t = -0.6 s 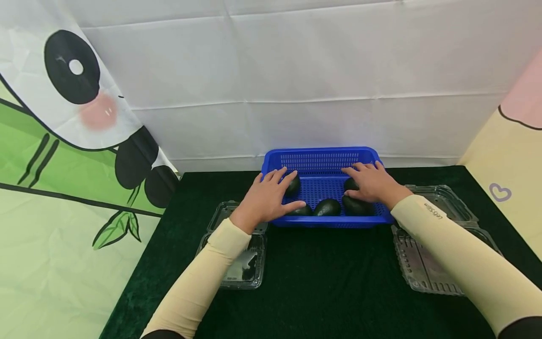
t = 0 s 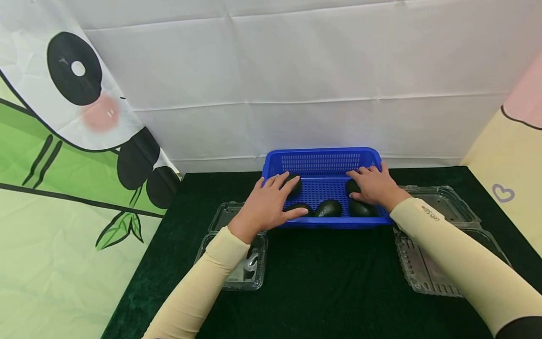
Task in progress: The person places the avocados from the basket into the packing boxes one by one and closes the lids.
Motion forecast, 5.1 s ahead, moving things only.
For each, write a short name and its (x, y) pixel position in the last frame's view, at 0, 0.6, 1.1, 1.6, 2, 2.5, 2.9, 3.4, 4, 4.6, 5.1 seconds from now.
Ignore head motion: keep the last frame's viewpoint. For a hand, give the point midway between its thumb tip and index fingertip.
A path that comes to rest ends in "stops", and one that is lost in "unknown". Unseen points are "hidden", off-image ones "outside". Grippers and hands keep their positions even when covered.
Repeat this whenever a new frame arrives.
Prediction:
dark green avocado: (355, 188) (354, 188) (354, 187) (356, 183) (360, 175) (376, 174) (397, 176) (409, 192) (423, 216) (428, 241) (423, 254)
right hand: (340, 184) (342, 186) (341, 185) (342, 182) (347, 174) (363, 173) (383, 174) (394, 190) (406, 212) (410, 238) (406, 250)

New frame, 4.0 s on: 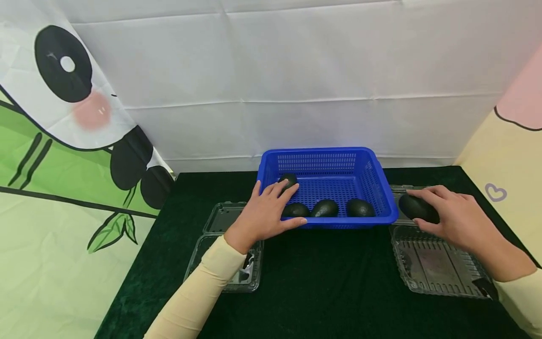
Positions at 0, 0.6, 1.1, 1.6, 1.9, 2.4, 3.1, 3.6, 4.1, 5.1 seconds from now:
dark green avocado: (418, 209) (424, 233) (419, 247) (415, 248) stops
right hand: (401, 207) (405, 232) (402, 244) (397, 245) (396, 244) (404, 235) (393, 203) (357, 192) (341, 196) (337, 206)

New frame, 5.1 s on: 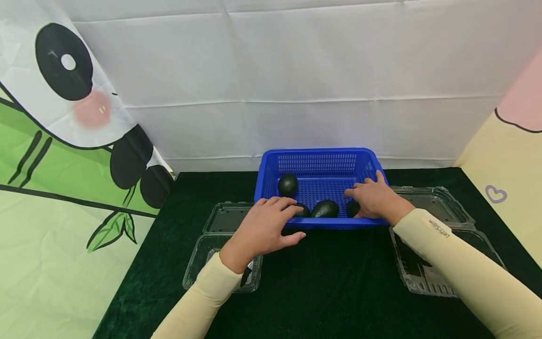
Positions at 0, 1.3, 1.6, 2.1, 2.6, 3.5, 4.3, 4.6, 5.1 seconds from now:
dark green avocado: (356, 208) (356, 185) (362, 186) (389, 196) (404, 214) (446, 236) (447, 251) (443, 251) (439, 252)
left hand: (296, 222) (262, 204) unknown
right hand: (338, 206) (341, 186) (346, 186) (371, 195) (385, 211) (425, 234) (430, 250) (426, 251) (423, 254)

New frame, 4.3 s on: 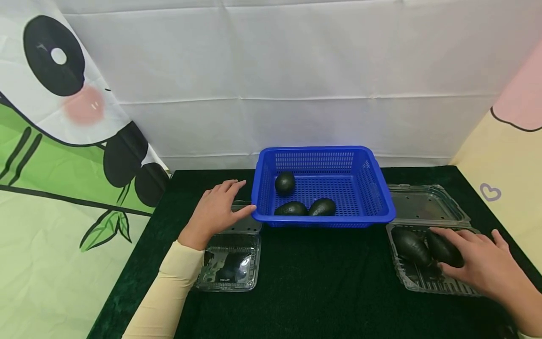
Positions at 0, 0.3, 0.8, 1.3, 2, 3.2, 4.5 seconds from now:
right hand: (426, 248) (422, 249) (419, 252) (421, 246) (398, 196) (340, 176) (309, 204)

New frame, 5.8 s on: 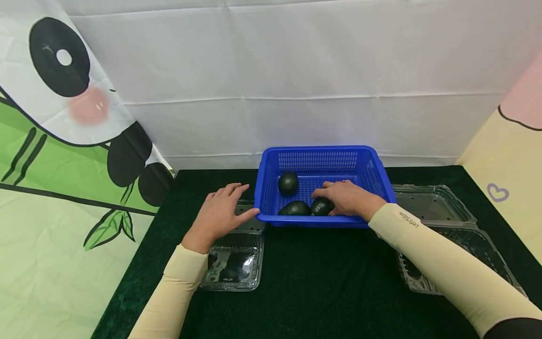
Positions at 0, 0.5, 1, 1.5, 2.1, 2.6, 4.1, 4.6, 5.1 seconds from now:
dark green avocado: (322, 206) (321, 206) (321, 206) (321, 206) (326, 199) (329, 199) (368, 187) (388, 188) (407, 191)
right hand: (310, 207) (311, 206) (311, 206) (311, 206) (315, 201) (318, 200) (355, 189) (374, 189) (394, 193)

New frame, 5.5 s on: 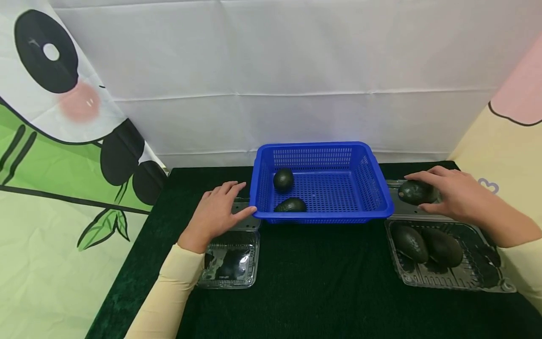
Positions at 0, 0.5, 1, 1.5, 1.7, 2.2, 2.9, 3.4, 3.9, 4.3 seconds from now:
dark green avocado: (417, 192) (437, 202) (454, 215) (461, 227) (466, 233) (469, 239) (468, 240) (458, 240) stops
right hand: (403, 193) (423, 201) (438, 217) (447, 228) (452, 233) (457, 239) stops

